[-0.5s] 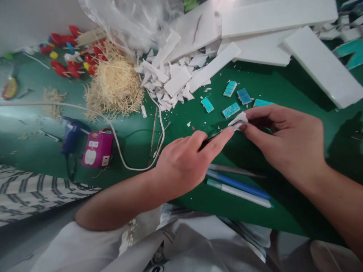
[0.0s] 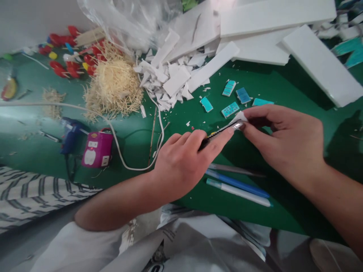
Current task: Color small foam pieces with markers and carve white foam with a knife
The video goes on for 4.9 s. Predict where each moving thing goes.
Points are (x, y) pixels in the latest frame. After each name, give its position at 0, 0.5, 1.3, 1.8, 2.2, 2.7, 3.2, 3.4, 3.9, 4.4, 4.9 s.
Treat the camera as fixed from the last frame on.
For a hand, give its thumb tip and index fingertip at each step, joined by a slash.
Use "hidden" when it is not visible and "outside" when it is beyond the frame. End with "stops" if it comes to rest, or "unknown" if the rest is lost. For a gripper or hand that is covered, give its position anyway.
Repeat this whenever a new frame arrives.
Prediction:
left hand: (199, 141)/(231, 128) (212, 151)/(225, 128) (204, 141)/(228, 132) (209, 149)/(224, 127) (203, 142)/(229, 130) (208, 146)/(223, 127) (205, 144)/(225, 128) (208, 148)/(224, 126) (207, 140)/(225, 129) (208, 139)/(222, 129) (204, 140)/(222, 129)

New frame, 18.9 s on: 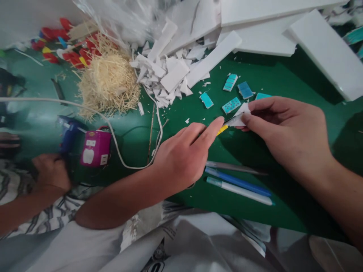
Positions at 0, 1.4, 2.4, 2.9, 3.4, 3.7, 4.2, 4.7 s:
left hand: (203, 139)/(220, 121) (211, 141)/(222, 124) (210, 142)/(225, 120) (211, 142)/(223, 125) (208, 141)/(224, 122) stops

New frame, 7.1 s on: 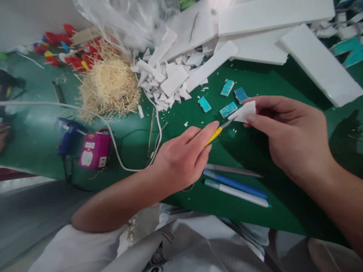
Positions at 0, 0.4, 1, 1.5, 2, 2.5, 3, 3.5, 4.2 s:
yellow utility knife: (206, 142) (206, 140) (206, 140) (206, 140) (213, 147) (228, 159) (227, 166) stops
small white foam piece: (244, 113) (242, 117) (240, 117) (241, 116) (258, 105) (258, 105) (230, 128) (245, 136) (200, 124)
left hand: (206, 144)/(217, 126) (206, 145)/(217, 123) (206, 144)/(217, 122) (205, 142)/(217, 122) (211, 147)/(224, 136) (225, 156)/(231, 153) (230, 140)/(225, 120) (242, 137)/(239, 135) (194, 124)/(195, 121)
right hand: (243, 117)/(244, 104) (237, 120)/(240, 105) (235, 119)/(236, 111) (237, 118)/(236, 110) (255, 110)/(263, 89) (252, 107)/(260, 94) (232, 128)/(230, 123) (267, 106)/(267, 96) (258, 110)/(255, 103)

